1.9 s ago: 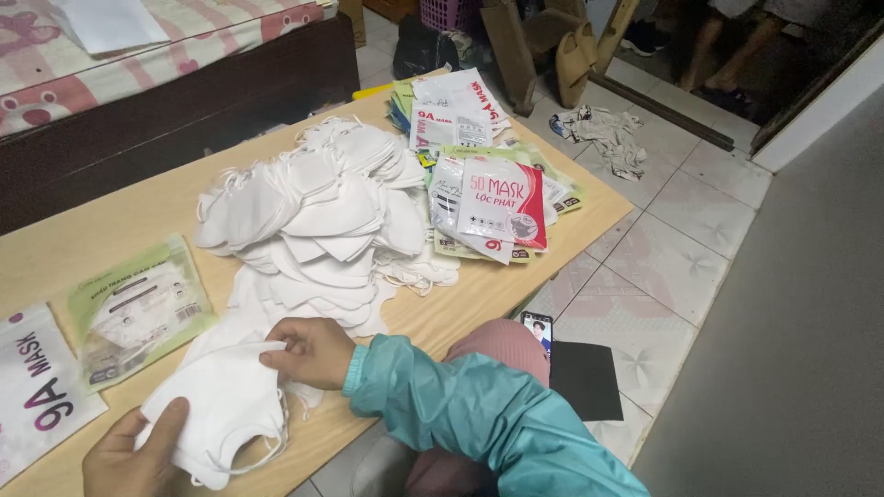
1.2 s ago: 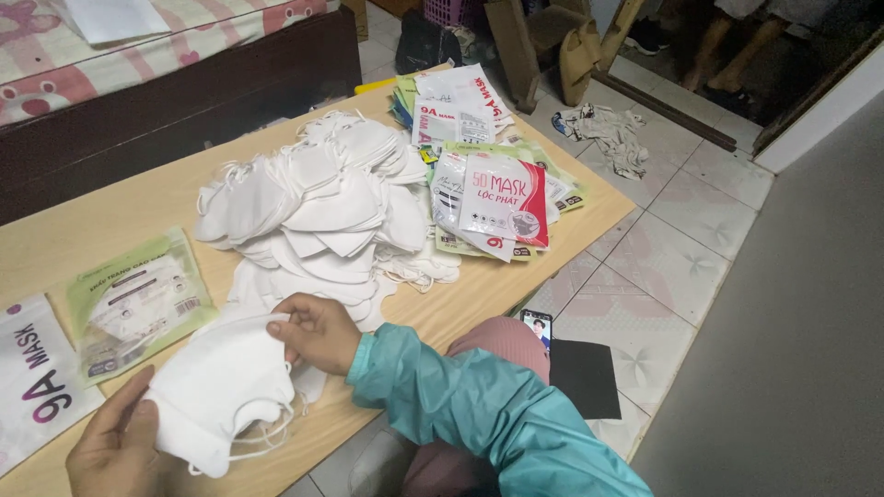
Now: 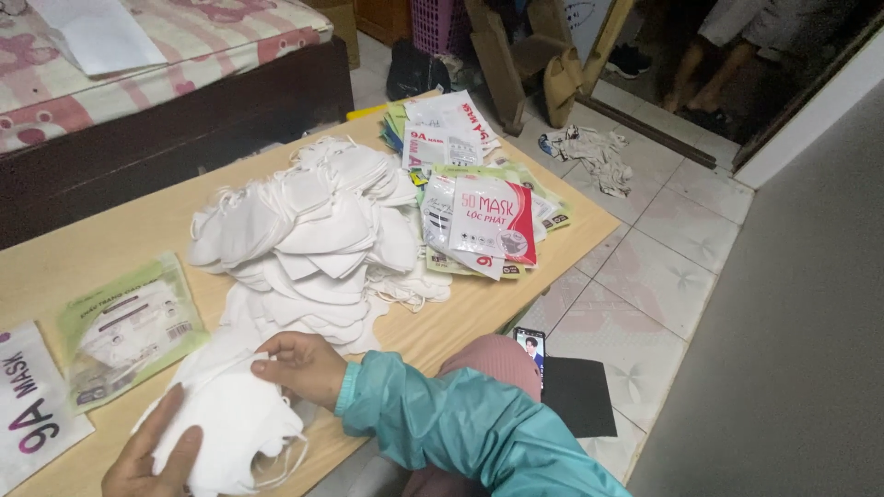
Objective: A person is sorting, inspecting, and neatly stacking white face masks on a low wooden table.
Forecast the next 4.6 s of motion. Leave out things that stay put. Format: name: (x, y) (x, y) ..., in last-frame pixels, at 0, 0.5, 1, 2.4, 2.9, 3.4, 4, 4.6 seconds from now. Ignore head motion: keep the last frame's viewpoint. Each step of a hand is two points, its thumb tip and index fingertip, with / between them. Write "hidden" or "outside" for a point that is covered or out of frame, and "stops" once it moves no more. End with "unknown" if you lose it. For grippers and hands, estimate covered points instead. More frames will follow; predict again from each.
stack of white face masks: (228, 421) (134, 404) (120, 409) (214, 413) (156, 411) (130, 416) (72, 436) (65, 438)
white folded face mask: hidden (244, 392) (232, 351) (225, 397) hidden hidden hidden hidden
white folded face mask: hidden hidden hidden hidden (287, 373) (275, 351) (86, 424) hidden
left hand: (194, 443)/(180, 404) (107, 441)/(108, 416) (93, 446)/(93, 422) (168, 416)/(168, 416) (120, 439)/(85, 406) (101, 438)/(98, 416) (33, 453)/outside (2, 465)/outside
right hand: (259, 371)/(257, 359) (270, 423)/(257, 386) (269, 341)/(261, 348) (264, 367)/(267, 357) (305, 360)/(316, 325) (298, 333)/(296, 324) (260, 385)/(254, 374) (252, 390)/(253, 379)

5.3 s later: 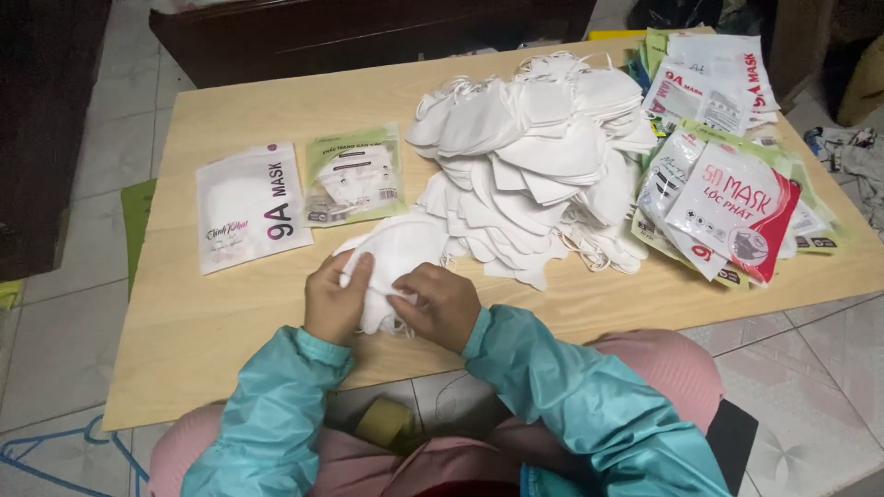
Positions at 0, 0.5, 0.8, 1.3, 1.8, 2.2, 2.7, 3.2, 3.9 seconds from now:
stack of white face masks: (391, 266) (296, 235) (308, 240) (368, 267) (313, 250) (306, 255) (358, 273) (329, 265) (356, 272)
white folded face mask: hidden (396, 240) (400, 241) (374, 257) hidden hidden hidden hidden hidden
white folded face mask: hidden hidden hidden hidden (394, 235) (387, 244) (368, 261) hidden hidden
left hand: (370, 259)/(371, 251) (249, 237)/(233, 201) (262, 236)/(266, 210) (361, 250)/(348, 242) (270, 249)/(273, 225) (264, 254)/(270, 234) (333, 257)/(329, 246) (271, 248)/(274, 237) (307, 259)/(312, 251)
right hand: (394, 295)/(395, 282) (409, 267)/(410, 248) (420, 262)/(421, 258) (377, 296)/(383, 288) (397, 277)/(396, 257) (420, 249)/(418, 244) (353, 303)/(342, 294) (394, 247)/(392, 240) (490, 199)/(482, 202)

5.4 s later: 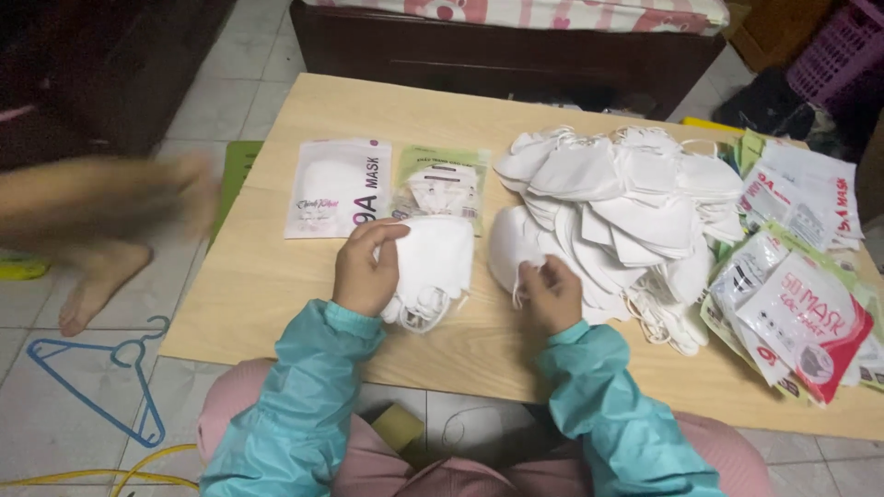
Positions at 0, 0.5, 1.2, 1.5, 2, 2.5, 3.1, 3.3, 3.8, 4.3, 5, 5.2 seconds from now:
stack of white face masks: (430, 265) (460, 304) (473, 312) (471, 303) (466, 298) (459, 296) (464, 297) (469, 300) (468, 307) (471, 327) (472, 312) (470, 310)
white folded face mask: (515, 248) (468, 294) hidden hidden hidden hidden hidden hidden hidden hidden hidden hidden
small bunch of white face masks: (642, 224) (642, 224) (650, 222) (661, 237) (651, 227) (639, 262) (573, 288) (580, 289) (619, 291) stops
white folded face mask: hidden hidden hidden hidden hidden hidden hidden hidden (587, 285) (491, 332) (477, 303) hidden
left hand: (390, 241)/(409, 230) (449, 276)/(447, 269) (452, 278)/(448, 274) (443, 263)/(448, 259) (433, 257)/(439, 246) (417, 266)/(434, 251) (432, 260)/(451, 251) (432, 263)/(453, 253) (436, 271)/(452, 256) (485, 301)/(480, 285) (444, 274)/(467, 265) (443, 272)/(460, 261)
right hand: (526, 265)/(529, 264) (460, 345)/(461, 309) (660, 248)/(658, 226) (708, 228)/(699, 222) (672, 261)/(668, 231) (683, 253)/(678, 232) (576, 299)/(591, 269) (577, 295)/(583, 276) (617, 263)/(611, 254) (511, 308)/(505, 304) (592, 282)/(592, 277) (599, 269)/(600, 263)

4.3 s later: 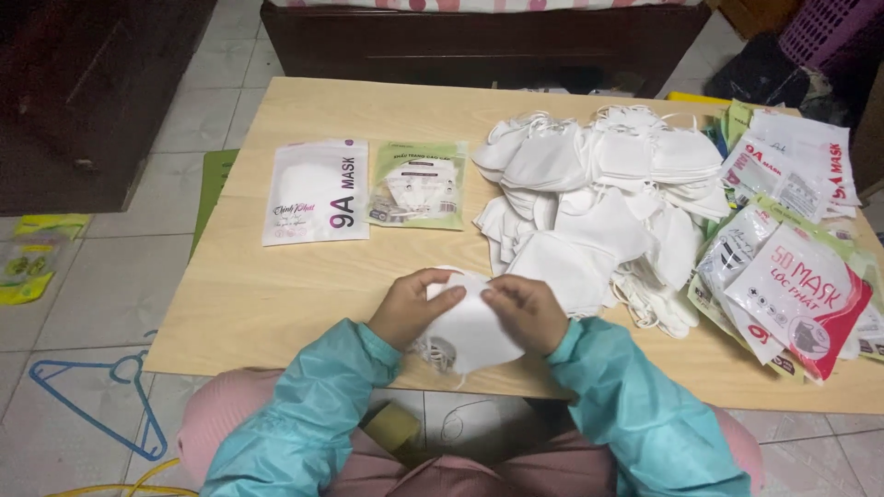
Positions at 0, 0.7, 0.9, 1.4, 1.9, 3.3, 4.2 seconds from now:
white folded face mask: (470, 324) (452, 296) hidden hidden hidden hidden hidden
white folded face mask: hidden (542, 275) (545, 274) (471, 327) (457, 299) hidden hidden
white folded face mask: hidden hidden hidden hidden hidden (553, 272) (487, 291)
left hand: (460, 294)/(456, 277) (417, 269)/(439, 259) (416, 267)/(432, 254) (451, 289)/(452, 279) (417, 267)/(418, 237) (421, 260)/(421, 256) (443, 272)/(446, 265)
right hand: (488, 299)/(482, 295) (570, 266)/(571, 261) (576, 253)/(577, 247) (493, 299)/(491, 293) (561, 284)/(571, 262) (586, 279)/(601, 250) (531, 270)/(532, 263)

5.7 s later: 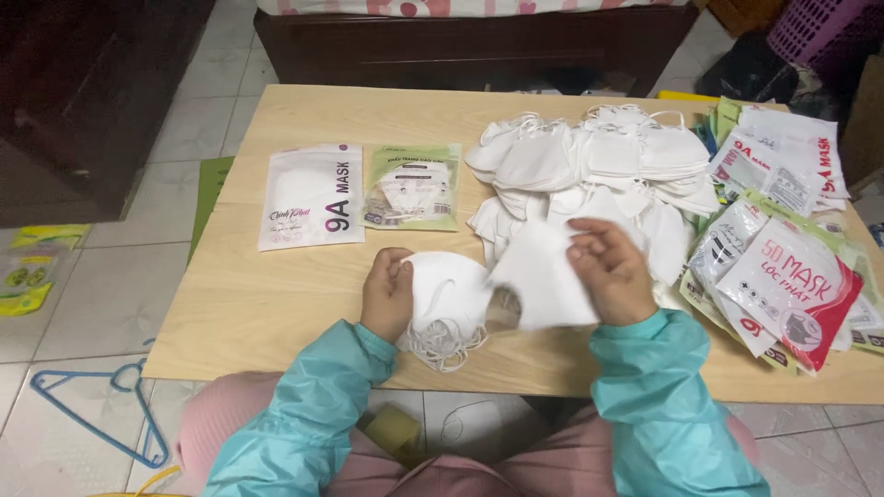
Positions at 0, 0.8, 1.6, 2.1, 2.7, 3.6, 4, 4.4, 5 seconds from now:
white folded face mask: (544, 276) (455, 291) hidden hidden hidden hidden hidden hidden hidden
white folded face mask: hidden (547, 267) (554, 261) (485, 294) (508, 272) (520, 262) (457, 298) (452, 299) hidden
white folded face mask: hidden hidden hidden (588, 229) (588, 229) (588, 229) (588, 229) (578, 236) (515, 284)
left hand: (403, 262)/(411, 255) (423, 278)/(436, 263) (414, 276)/(426, 265) (427, 262)/(442, 270) (414, 260)/(420, 265) (413, 266)/(422, 250) (435, 286)/(442, 264) (424, 285)/(438, 276) (428, 264)/(436, 281)
right hand: (574, 253)/(576, 224) (566, 285)/(582, 259) (583, 262)/(593, 244) (510, 279)/(514, 254) (553, 252)/(555, 243) (564, 243)/(561, 238) (494, 291)/(498, 267) (609, 272)/(600, 226) (552, 269)/(542, 257)

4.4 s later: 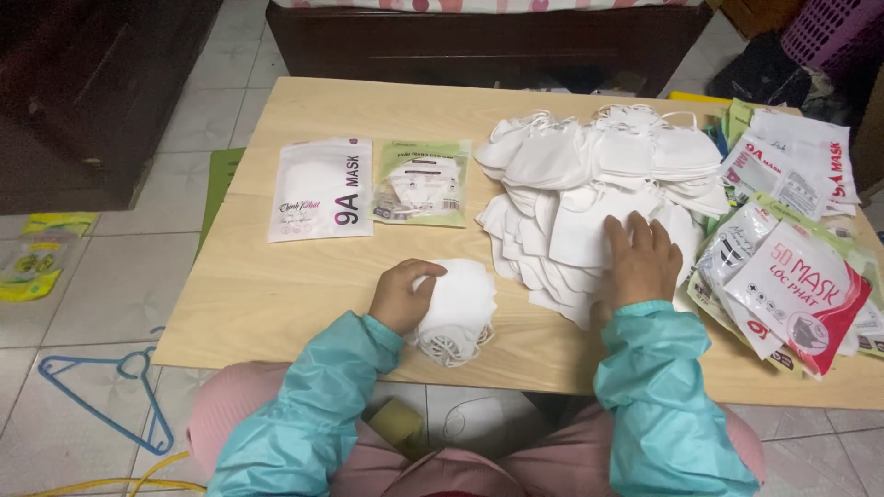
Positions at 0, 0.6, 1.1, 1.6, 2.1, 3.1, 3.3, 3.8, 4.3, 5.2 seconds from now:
stack of white face masks: (454, 306) (449, 310) (449, 312) (456, 312) (453, 314) (451, 317) (451, 314) (447, 318) (446, 322) (453, 318)
white folded face mask: (587, 235) (524, 281) (452, 302) hidden hidden hidden hidden hidden hidden hidden
white folded face mask: hidden (605, 209) (605, 209) (605, 209) (605, 209) (594, 209) (584, 236) (465, 310) (469, 339) (457, 305)
white folded face mask: hidden hidden hidden hidden hidden hidden hidden (518, 190) (518, 190) (503, 179)
left hand: (430, 280)/(444, 272) (435, 259)/(442, 276) (435, 279)/(432, 280) (438, 282)/(436, 276) (437, 282)/(439, 272) (427, 283)/(430, 246) (425, 282)/(442, 272) (437, 284)/(443, 276) (445, 292)/(450, 285) (421, 282)/(438, 274)
right hand: (616, 273)/(609, 226) (560, 268)/(550, 256) (531, 285)/(530, 256) (580, 269)/(587, 228) (583, 253)/(581, 221) (589, 227)/(586, 220) (606, 226)/(599, 218) (506, 281)/(505, 270) (497, 285)/(498, 273) (531, 198)/(511, 178)

